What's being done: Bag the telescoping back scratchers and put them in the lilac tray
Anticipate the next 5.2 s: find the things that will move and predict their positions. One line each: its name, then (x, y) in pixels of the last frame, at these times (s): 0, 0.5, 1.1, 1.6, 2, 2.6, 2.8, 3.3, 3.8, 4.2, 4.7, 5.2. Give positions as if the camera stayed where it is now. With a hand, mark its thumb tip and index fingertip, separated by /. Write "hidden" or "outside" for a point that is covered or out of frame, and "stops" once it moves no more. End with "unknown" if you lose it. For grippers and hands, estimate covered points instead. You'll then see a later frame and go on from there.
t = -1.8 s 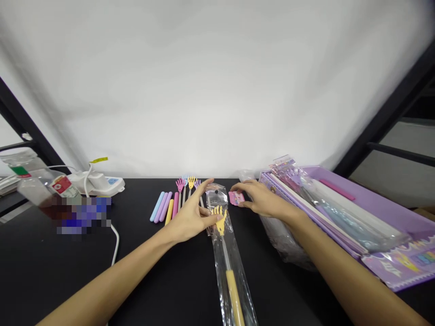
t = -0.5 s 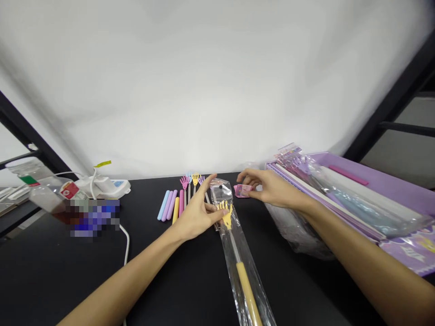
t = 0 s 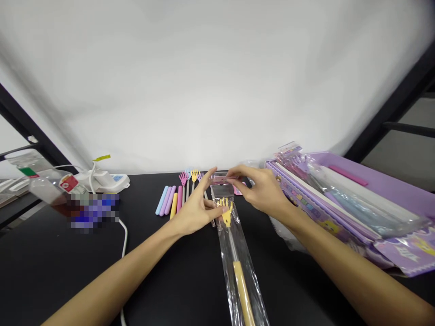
yellow back scratcher in clear bag: (236, 257) (230, 252) (225, 241) (227, 231) (227, 230) (225, 230) (225, 227) (228, 227) (226, 227) (232, 206) (321, 165) (333, 190)
pink header card: (224, 177) (222, 169) (220, 165) (224, 160) (225, 161) (225, 166) (224, 164) (222, 164) (224, 164) (204, 148) (282, 118) (289, 145)
left hand: (229, 209)/(216, 167) (227, 205)/(210, 161) (224, 198)/(205, 155) (229, 189)/(221, 159) (229, 189)/(220, 158) (229, 186)/(226, 164) (230, 183)/(225, 163) (229, 181)/(223, 164) (230, 182)/(224, 169) (220, 163)/(209, 153) (278, 149)/(265, 153) (321, 186)/(314, 171)
right hand: (231, 178)/(226, 178) (222, 167)/(225, 165) (217, 163)/(223, 161) (223, 155)/(229, 155) (225, 162)/(226, 155) (225, 162)/(225, 159) (225, 158)/(223, 159) (227, 165)/(223, 165) (228, 164)/(228, 158) (223, 180)/(237, 170) (310, 163)/(315, 155) (328, 188)/(342, 191)

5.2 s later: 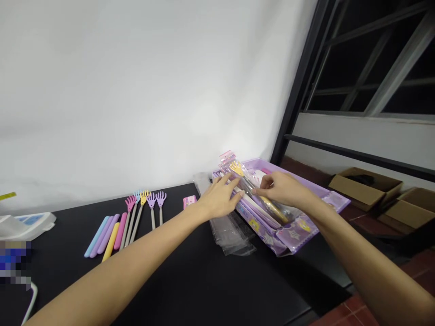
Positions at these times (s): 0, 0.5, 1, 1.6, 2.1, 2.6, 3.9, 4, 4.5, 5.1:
purple claw with telescoping metal shaft: (161, 213) (161, 213) (161, 213) (161, 213) (168, 219) (164, 214) (165, 216) (164, 214) (157, 207) (157, 205)
purple handle grip: (102, 236) (102, 236) (102, 236) (102, 236) (120, 238) (116, 239) (119, 230) (120, 230) (115, 235) (106, 234)
left hand: (245, 193)/(243, 179) (247, 196)/(243, 182) (200, 180)/(205, 179) (96, 242)/(117, 225) (123, 227)/(131, 221) (139, 226)/(131, 222) (124, 216)/(128, 213) (120, 221)/(127, 212) (119, 224)/(122, 220) (115, 224)/(127, 203)
right hand: (254, 192)/(263, 193) (253, 192)/(256, 191) (210, 165)/(211, 166) (165, 221)/(165, 215) (172, 218)/(170, 212) (169, 213)/(167, 208) (168, 215)/(163, 205) (166, 212)/(162, 201) (160, 207)/(159, 194) (160, 204)/(159, 185)

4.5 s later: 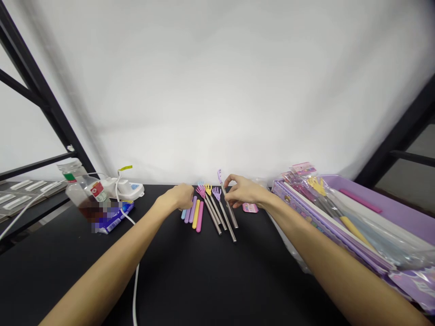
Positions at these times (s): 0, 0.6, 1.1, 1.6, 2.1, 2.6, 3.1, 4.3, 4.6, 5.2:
purple claw with telescoping metal shaft: (228, 199) (227, 197) (244, 182) (257, 172) (260, 171) (258, 175) (254, 166) (245, 174) (242, 163) (238, 186)
purple handle grip: (188, 213) (181, 210) (193, 200) (207, 200) (208, 197) (213, 206) (238, 207) (239, 206) (219, 194) (206, 191)
left hand: (189, 204)/(190, 203) (187, 204)/(192, 190) (201, 201)/(206, 197) (219, 201)/(218, 200) (221, 198)/(222, 199) (233, 198)/(229, 207) (219, 175)/(218, 185) (221, 185)/(216, 194) (232, 192)/(228, 196) (224, 191)/(225, 192)
right hand: (226, 200)/(225, 188) (227, 197)/(224, 179) (237, 160)/(234, 165) (264, 142)/(272, 161) (269, 135)/(276, 164) (260, 142)/(270, 169) (243, 131)/(258, 160) (227, 157)/(244, 174) (241, 140)/(236, 158) (236, 193)/(239, 194)

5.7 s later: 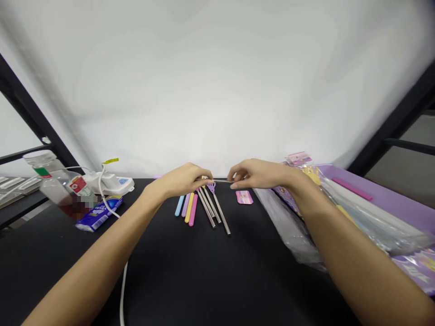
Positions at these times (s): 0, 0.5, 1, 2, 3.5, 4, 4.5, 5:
purple claw with telescoping metal shaft: (235, 182) (225, 178) (224, 177) (214, 174) (221, 172) (206, 171) (221, 166) (231, 167)
purple handle grip: (174, 181) (149, 178) (123, 175) (117, 164) (113, 171) (100, 172) (108, 169) (139, 172)
left hand: (212, 182)/(210, 185) (192, 181)/(189, 179) (194, 178)/(190, 177) (189, 174)/(189, 175) (216, 173)/(218, 172) (201, 171)/(198, 172) (201, 168)/(200, 166) (209, 174)/(206, 169)
right hand: (233, 189)/(230, 185) (244, 184)/(254, 187) (242, 182)/(251, 186) (252, 153)/(257, 179) (264, 157)/(276, 172) (265, 156)/(271, 168) (286, 136)/(287, 162) (266, 141)/(273, 167)

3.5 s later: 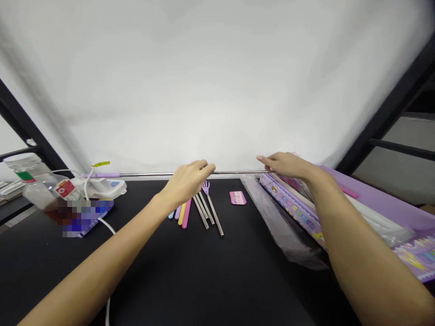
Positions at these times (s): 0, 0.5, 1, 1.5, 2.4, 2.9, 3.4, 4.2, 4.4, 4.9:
purple claw with telescoping metal shaft: (214, 173) (199, 172) (213, 167) (223, 169) (227, 170) (235, 174) (227, 178) (236, 171) (232, 167) (224, 166)
purple handle grip: (102, 175) (88, 176) (96, 173) (129, 175) (172, 175) (192, 175) (193, 176) (166, 175) (146, 168) (131, 167)
left hand: (208, 174)/(211, 174) (194, 173)/(191, 174) (194, 170)/(193, 168) (202, 176)/(199, 171) (192, 177)/(186, 173) (200, 178)/(196, 175) (200, 178)/(199, 176) (196, 174)/(197, 173) (184, 170)/(184, 170) (189, 168)/(192, 166)
right hand: (256, 158)/(268, 172) (257, 157)/(263, 169) (276, 137)/(278, 163) (257, 142)/(264, 168) (251, 144)/(257, 170) (234, 150)/(241, 176) (221, 155)/(228, 182) (229, 155)/(237, 171) (241, 151)/(247, 168) (242, 154)/(247, 166)

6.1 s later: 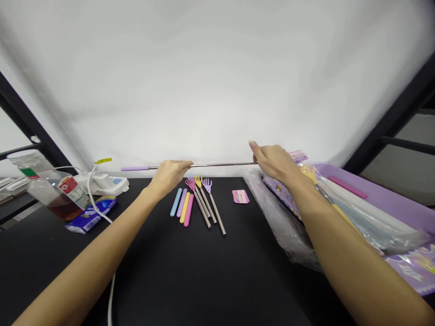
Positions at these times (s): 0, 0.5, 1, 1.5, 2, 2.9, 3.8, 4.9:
purple claw with telescoping metal shaft: (229, 164) (247, 165) (253, 166) (244, 164) (238, 168) (239, 164) (219, 166) (242, 160)
purple handle grip: (135, 168) (134, 163) (142, 169) (145, 172) (160, 168) (172, 171) (183, 169) (149, 167)
left hand: (185, 167)/(191, 165) (185, 165)/(190, 162) (202, 172)/(203, 167) (192, 170)/(190, 167) (198, 173)/(193, 171) (188, 171)/(185, 171) (194, 170)/(194, 170) (194, 167)/(193, 167)
right hand: (252, 143)/(257, 166) (247, 146)/(254, 166) (234, 155)/(244, 172) (238, 150)/(245, 164) (234, 156)/(238, 169) (241, 149)/(247, 160) (229, 156)/(236, 169) (290, 143)/(283, 154)

